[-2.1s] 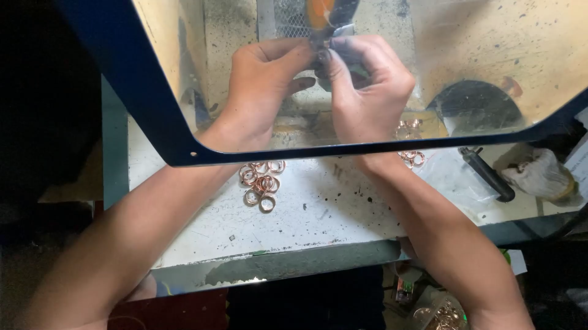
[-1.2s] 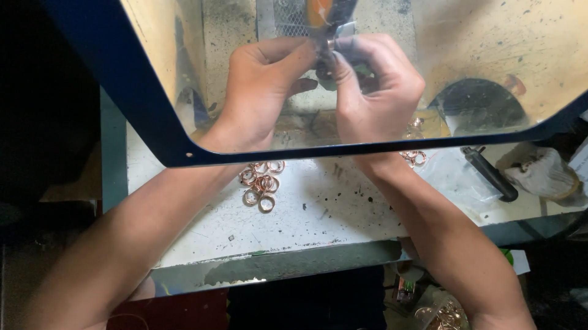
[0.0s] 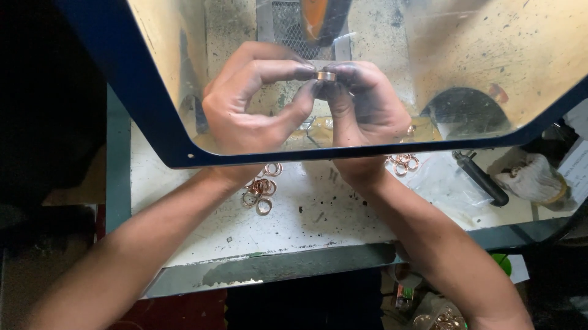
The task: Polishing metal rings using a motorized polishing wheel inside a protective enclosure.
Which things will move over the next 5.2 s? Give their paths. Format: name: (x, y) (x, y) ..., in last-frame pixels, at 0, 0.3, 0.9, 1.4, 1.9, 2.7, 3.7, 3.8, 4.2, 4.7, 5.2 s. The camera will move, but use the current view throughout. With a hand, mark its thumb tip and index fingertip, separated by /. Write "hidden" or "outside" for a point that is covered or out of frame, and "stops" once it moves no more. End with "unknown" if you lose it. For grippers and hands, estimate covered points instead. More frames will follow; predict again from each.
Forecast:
rose gold metal ring: (326, 76) (325, 76) (311, 58) (312, 57) (312, 54) (320, 69) (310, 54) (309, 52) (316, 60) (318, 61) (310, 58)
left hand: (315, 84)/(307, 73) (314, 84)/(306, 73) (305, 54)/(269, 40) (312, 49)/(273, 29) (303, 48)/(273, 20) (314, 78)/(274, 77) (304, 48)/(271, 39) (300, 47)/(268, 44) (308, 64)/(277, 57) (312, 69)/(269, 66) (295, 53)/(279, 44)
right hand: (330, 83)/(334, 71) (328, 84)/(332, 70) (317, 58)/(316, 49) (315, 59)/(315, 49) (311, 56)/(309, 47) (320, 82)/(326, 66) (309, 58)/(312, 51) (309, 57)/(309, 49) (314, 75)/(322, 59) (318, 72)/(320, 59) (319, 57)/(311, 58)

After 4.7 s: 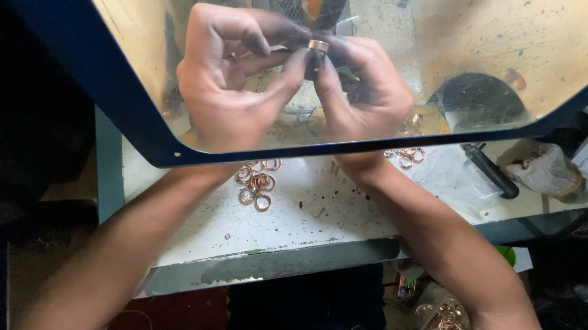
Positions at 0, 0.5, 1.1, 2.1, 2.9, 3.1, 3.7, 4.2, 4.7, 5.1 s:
rose gold metal ring: (318, 45) (310, 42) hidden (307, 41) (315, 36) (314, 33) (307, 28) (325, 51) (314, 37) (305, 28)
left hand: (310, 54)/(261, 51) (292, 36)/(274, 26) (241, 31)/(231, 13) (279, 43)/(273, 13) (312, 44)/(283, 21) (312, 36)/(283, 15) (307, 32)/(270, 6) (317, 54)/(282, 36) (319, 34)/(286, 15) (309, 35)/(279, 9)
right hand: (318, 57)/(320, 42) (319, 40)/(310, 41) (405, 9)/outside (305, 44)/(308, 30) (313, 51)/(314, 40) (315, 43)/(313, 36) (312, 45)/(307, 35) (323, 58)/(326, 44) (317, 45)/(316, 38) (312, 41)/(310, 34)

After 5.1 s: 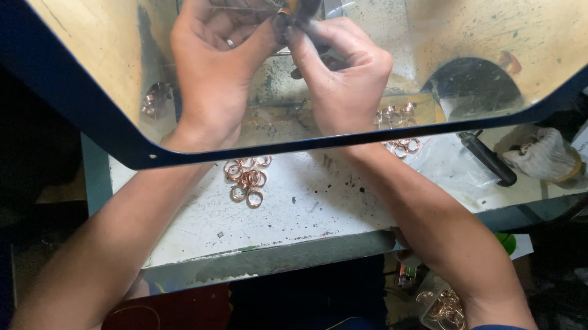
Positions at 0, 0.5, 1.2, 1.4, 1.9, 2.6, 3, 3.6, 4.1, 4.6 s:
rose gold metal ring: (284, 15) (293, 37) (296, 26) (290, 23) (295, 30) (305, 35) (304, 30) (299, 26) stops
left hand: (288, 22)/outside (287, 38)/(248, 26) (299, 26)/(272, 5) (294, 24)/(264, 0) (292, 32)/(247, 14) (296, 33)/(256, 24) (299, 25)/(273, 17) (296, 24)/(280, 12) (295, 21)/(289, 15) (297, 23)/(293, 8)
right hand: (292, 29)/(290, 21) (303, 43)/(303, 34) (301, 34)/(299, 26) (298, 34)/(298, 25) (299, 45)/(300, 33) (299, 50)/(307, 37) (295, 42)/(302, 33) (294, 36)/(294, 30) stops

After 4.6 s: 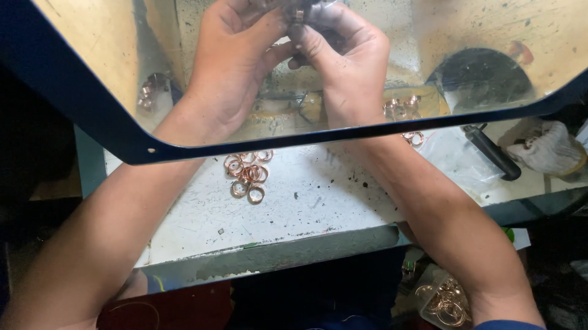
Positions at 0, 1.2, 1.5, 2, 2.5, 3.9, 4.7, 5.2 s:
rose gold metal ring: (299, 15) (359, 145) (356, 148) hidden hidden hidden hidden hidden
rose gold metal ring: hidden hidden hidden (262, 141) (280, 51) (293, 14) (294, 11) (296, 8)
left hand: (297, 8)/outside (256, 15)/outside (248, 23)/outside (256, 26)/outside unknown
right hand: (291, 25)/(296, 19) (351, 130)/(366, 109) (360, 150)/(363, 118) (262, 157)/(266, 134) (269, 60)/(280, 50) (294, 29)/(295, 11) (298, 10)/(293, 17) (298, 9)/(292, 10)

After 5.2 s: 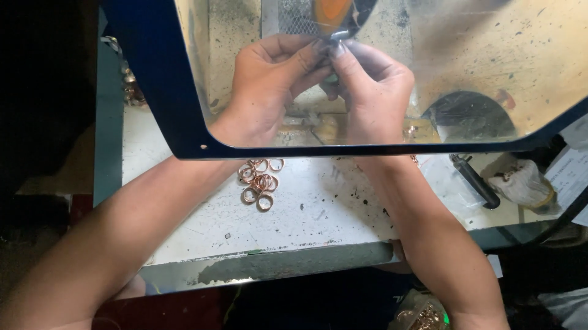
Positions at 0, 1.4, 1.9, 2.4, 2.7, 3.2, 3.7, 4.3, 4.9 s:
rose gold metal ring: (330, 44) (324, 39) (328, 47) (327, 49) (323, 46) (321, 44) (339, 65) (332, 58) (321, 48)
left hand: (324, 51)/(323, 42) (314, 39)/(315, 18) (320, 46)/(311, 48) (320, 50)/(314, 50) (316, 44)/(315, 29) (315, 47)/(314, 30) (329, 80)/(331, 58) (323, 61)/(323, 51) (310, 40)/(312, 30)
right hand: (333, 46)/(325, 45) (323, 51)/(311, 40) (338, 49)/(320, 54) (338, 53)/(323, 54) (327, 53)/(313, 45) (325, 52)/(312, 48) (343, 73)/(340, 59) (334, 69)/(326, 53) (321, 61)/(311, 37)

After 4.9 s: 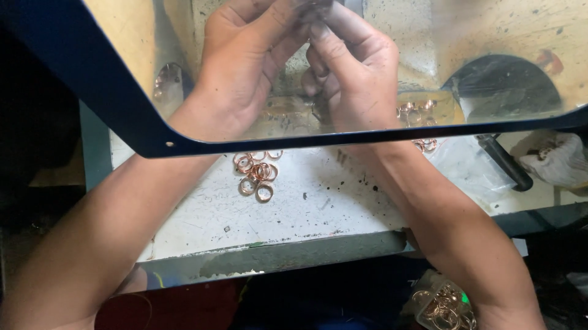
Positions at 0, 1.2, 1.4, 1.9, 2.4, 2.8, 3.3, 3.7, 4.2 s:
rose gold metal ring: (312, 11) (324, 46) (324, 38) (331, 9) (323, 5) (322, 21) (330, 27) (313, 2) (326, 33)
left hand: (297, 2)/outside (309, 54)/(309, 30) (309, 51)/(308, 27) (319, 16)/outside (316, 16)/outside (318, 42)/outside (322, 35)/(320, 14) outside (324, 32)/(325, 2)
right hand: (313, 27)/outside (327, 59)/(335, 32) (337, 52)/(335, 28) (340, 14)/(322, 28) (334, 15)/(315, 16) (321, 38)/(307, 18) (341, 37)/(322, 24) (319, 10)/outside (329, 37)/(330, 24)

